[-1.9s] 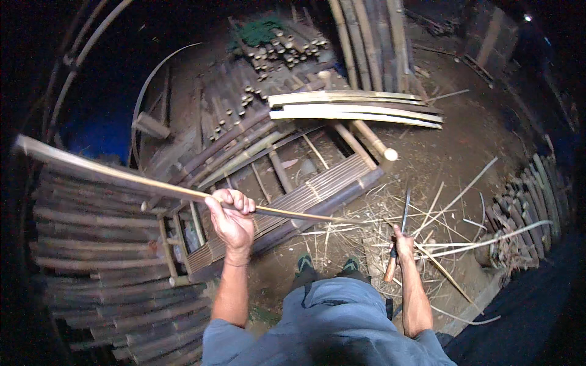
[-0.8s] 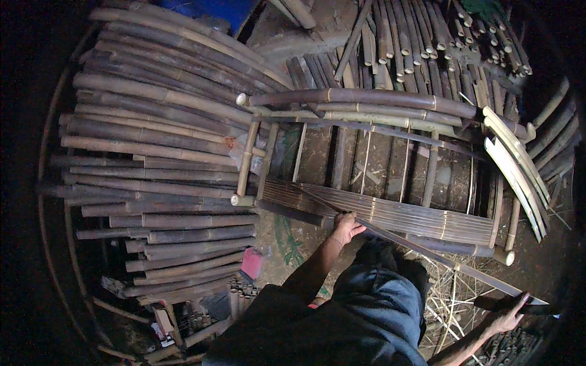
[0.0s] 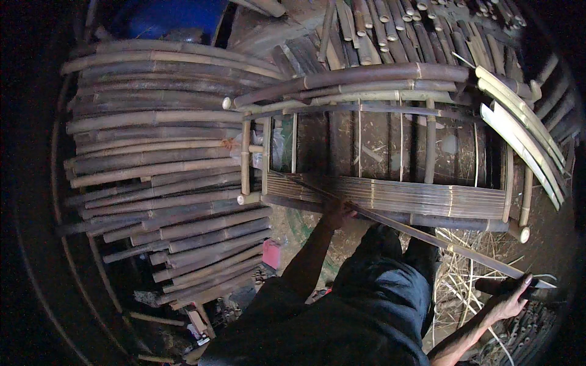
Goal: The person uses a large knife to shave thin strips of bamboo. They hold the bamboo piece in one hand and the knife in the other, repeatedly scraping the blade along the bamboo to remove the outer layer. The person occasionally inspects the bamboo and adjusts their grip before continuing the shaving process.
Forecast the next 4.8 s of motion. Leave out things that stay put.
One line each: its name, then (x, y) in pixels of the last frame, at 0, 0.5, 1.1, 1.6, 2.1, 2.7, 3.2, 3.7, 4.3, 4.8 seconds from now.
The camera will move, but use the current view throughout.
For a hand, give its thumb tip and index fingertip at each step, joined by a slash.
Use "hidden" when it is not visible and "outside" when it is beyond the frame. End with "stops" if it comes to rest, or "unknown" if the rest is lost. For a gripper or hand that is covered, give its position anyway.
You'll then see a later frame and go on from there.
large knife with wooden handle: (522, 290) (520, 289) (517, 205) (488, 192) (490, 198) (490, 204) (496, 196) (485, 212) (459, 280) (432, 201)
thin bamboo slat: (398, 226) (396, 233) (437, 192) (413, 189) (412, 196) (407, 199) (396, 205) (386, 202) (386, 202) hidden
long dark bamboo strip: (368, 108) (368, 108) (368, 108) (368, 108) (368, 108) (368, 108) (368, 108) (368, 108) (385, 113) (413, 178)
left hand: (354, 209)/(354, 202) (353, 203)/(353, 194) (418, 186)/(411, 186) (405, 183)/(397, 181) (420, 188)/(415, 179) unknown
right hand: (529, 275)/(529, 275) (528, 272)/(527, 272) (506, 221)/(520, 212) (485, 205)/(492, 191) (484, 209)/(494, 198) (484, 213)/(495, 206) (495, 203)/(497, 205) (478, 217)/(484, 210) (450, 284)/(461, 282) (429, 229)/(439, 217)

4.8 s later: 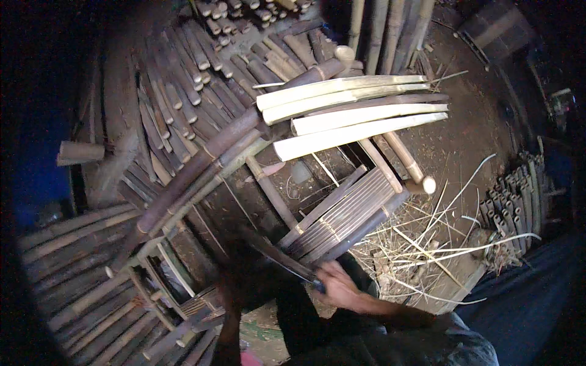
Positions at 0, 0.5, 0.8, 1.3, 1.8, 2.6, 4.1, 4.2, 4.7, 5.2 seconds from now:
large knife with wooden handle: (298, 268) (210, 331) (298, 339) outside outside outside hidden hidden outside (465, 341)
long dark bamboo strip: (277, 246) (314, 326) (312, 341) outside hidden hidden hidden hidden hidden hidden
left hand: (234, 270)/(228, 268) (325, 333)/(311, 322) outside unknown
right hand: (315, 292)/(316, 274) (209, 346)/(218, 330) (291, 347)/(299, 330) outside outside outside unknown

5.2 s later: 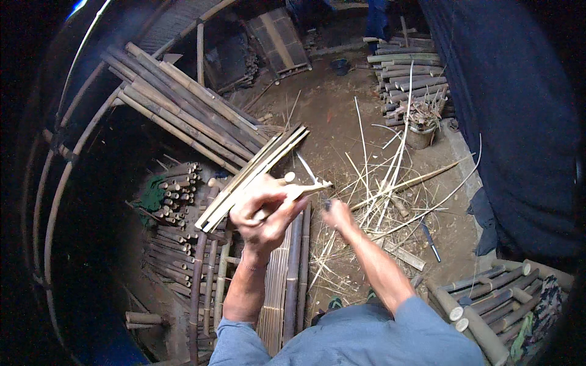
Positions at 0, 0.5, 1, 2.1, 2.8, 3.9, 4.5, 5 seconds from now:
large knife with wooden handle: (318, 186) (316, 170) (333, 187) (332, 232) (353, 264) (395, 256) (354, 274) (274, 249)
long dark bamboo strip: (298, 190) (260, 119) (302, 156) (303, 176) (318, 219) (268, 307) (234, 316) (234, 312)
narrow split bamboo strip: hidden (294, 93) (325, 136) (282, 193) (297, 238) (232, 301) (212, 311) (213, 301)
left hand: (302, 201)/(288, 191) (252, 71)/(255, 69) (307, 101)/(305, 102) (315, 189)/(311, 191) (282, 183)/(285, 187) (158, 343)/(165, 349) (208, 340)/(210, 340) (198, 347)/(202, 341)
right hand: (321, 214)/(328, 212) (312, 196)/(324, 189) (334, 204)/(344, 199) (334, 246)/(340, 247) (348, 273)/(353, 275) (395, 261)/(400, 263) (352, 282)/(359, 283) (269, 258)/(276, 258)

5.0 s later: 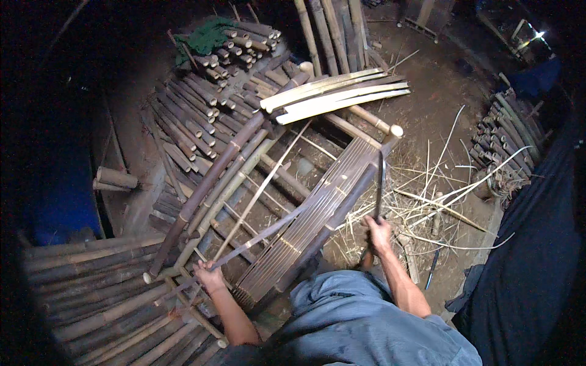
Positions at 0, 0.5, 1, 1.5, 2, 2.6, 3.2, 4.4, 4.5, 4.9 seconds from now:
large knife with wooden handle: (378, 210) (439, 208) (486, 187) (450, 211) (478, 190) (481, 188) (528, 190) (474, 201) (478, 193) (522, 166)
long dark bamboo strip: (261, 238) (377, 242) (453, 202) (452, 197) (459, 203) (455, 206) (413, 212) (462, 212) (462, 212) (449, 221)
narrow split bamboo strip: (244, 215) (344, 231) stops
left hand: (192, 264)/(200, 259) (339, 287)/(336, 281) (437, 231)/(433, 235) (433, 237)/(427, 232) (424, 259)/(423, 246) (408, 269)/(410, 257) (340, 290)/(338, 286) (429, 267)/(424, 254) (426, 271)/(422, 258) (379, 308)/(377, 300)
right hand: (369, 218)/(370, 219) (434, 202)/(428, 207) (481, 204)/(484, 197) (452, 235)/(457, 229) (475, 213)/(477, 214) (480, 208)/(479, 212) (529, 184)/(521, 193) (481, 221)/(481, 217) (487, 213)/(486, 211) (519, 182)/(515, 185)

